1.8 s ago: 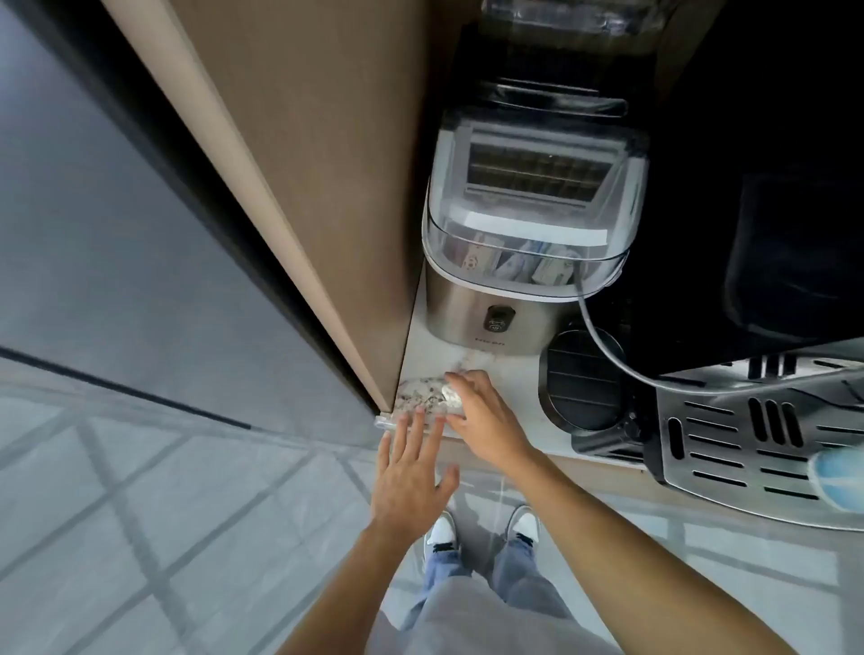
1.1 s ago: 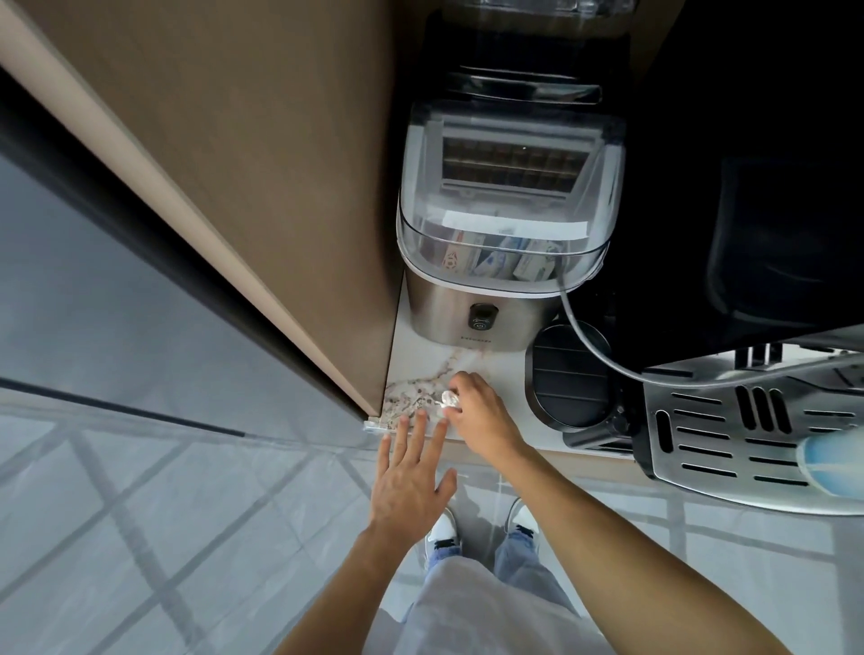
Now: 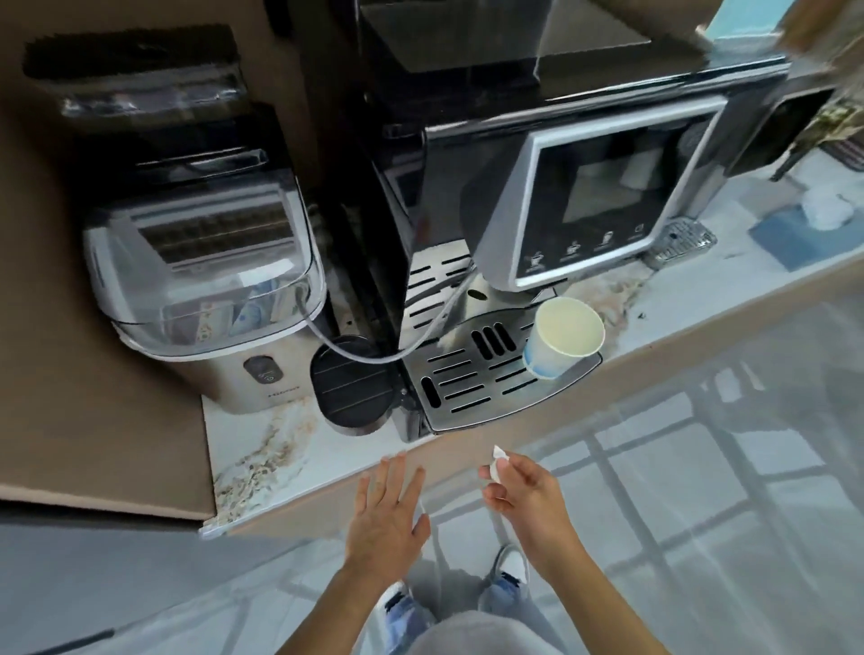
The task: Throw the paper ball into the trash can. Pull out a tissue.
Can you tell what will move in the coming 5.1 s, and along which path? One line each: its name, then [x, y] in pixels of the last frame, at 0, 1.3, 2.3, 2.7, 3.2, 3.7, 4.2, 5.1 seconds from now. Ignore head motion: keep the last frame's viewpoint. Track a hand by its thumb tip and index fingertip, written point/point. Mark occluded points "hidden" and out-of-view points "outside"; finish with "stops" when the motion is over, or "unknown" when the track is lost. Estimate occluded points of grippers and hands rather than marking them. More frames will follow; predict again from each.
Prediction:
small white paper ball: [498, 463] [768, 380] [849, 239] [849, 190] [816, 137] [781, 124] hidden hidden
left hand: [426, 511]/[418, 463] [647, 390]/[641, 354] [739, 304]/[735, 284] [761, 265]/[750, 246] [761, 257]/[741, 237] [758, 254]/[735, 234] [757, 252]/[734, 233] [816, 223]/[815, 216]
right hand: [497, 462]/[488, 463] [770, 379]/[751, 380] [854, 236]/[838, 237] [852, 184]/[841, 190] [820, 132]/[808, 140] [783, 113]/[774, 127] [811, 117]/[800, 129] [848, 204]/[839, 200]

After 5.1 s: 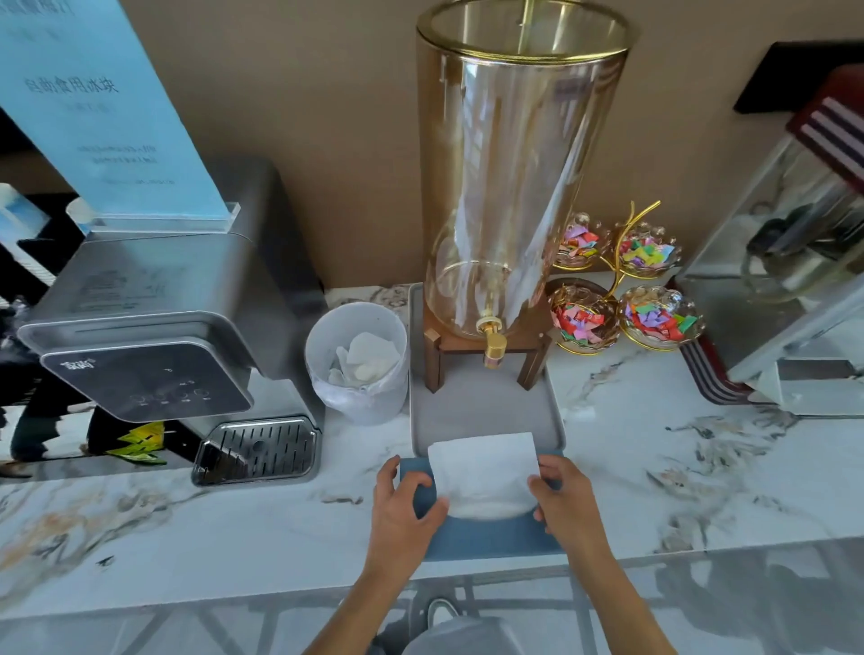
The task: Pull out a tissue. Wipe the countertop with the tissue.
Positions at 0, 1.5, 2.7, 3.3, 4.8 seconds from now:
white tissue sheet: [483, 473] [192, 582] [81, 590] [81, 603] [87, 600]
left hand: [444, 499]/[436, 489] [144, 630]/[124, 612] [62, 643]/[64, 638] [70, 651]/[74, 646] unknown
right hand: [536, 479]/[531, 466] [237, 522]/[217, 513] [96, 516]/[96, 521] [85, 614]/[85, 573] [132, 643]/[107, 632]

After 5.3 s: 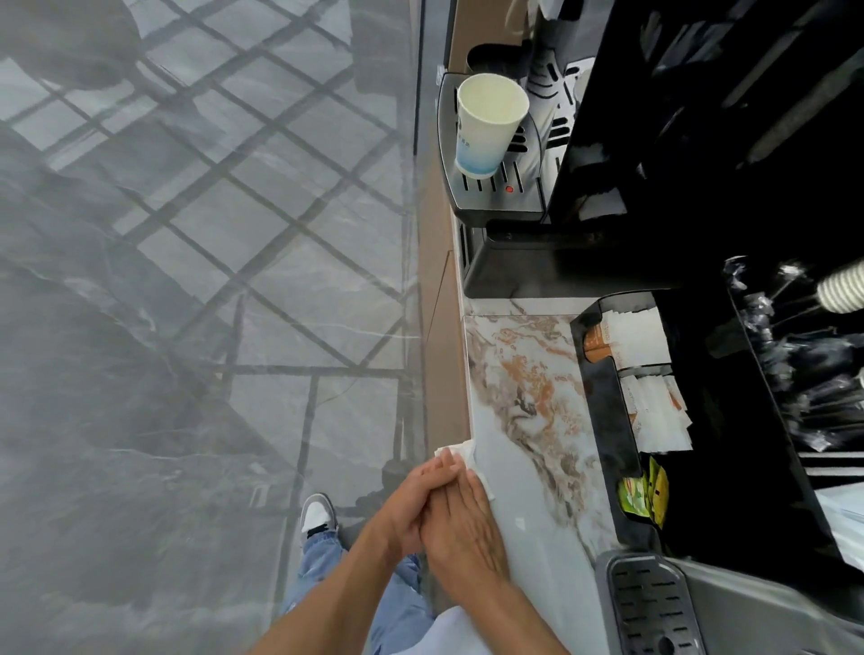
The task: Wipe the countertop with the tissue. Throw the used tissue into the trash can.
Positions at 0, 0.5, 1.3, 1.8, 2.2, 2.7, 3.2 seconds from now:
white tissue sheet: [460, 455] [455, 453] [541, 587] outside outside outside outside
right hand: [426, 521]/[430, 497] [406, 502]/[411, 463] [604, 577]/[574, 567] outside outside outside outside

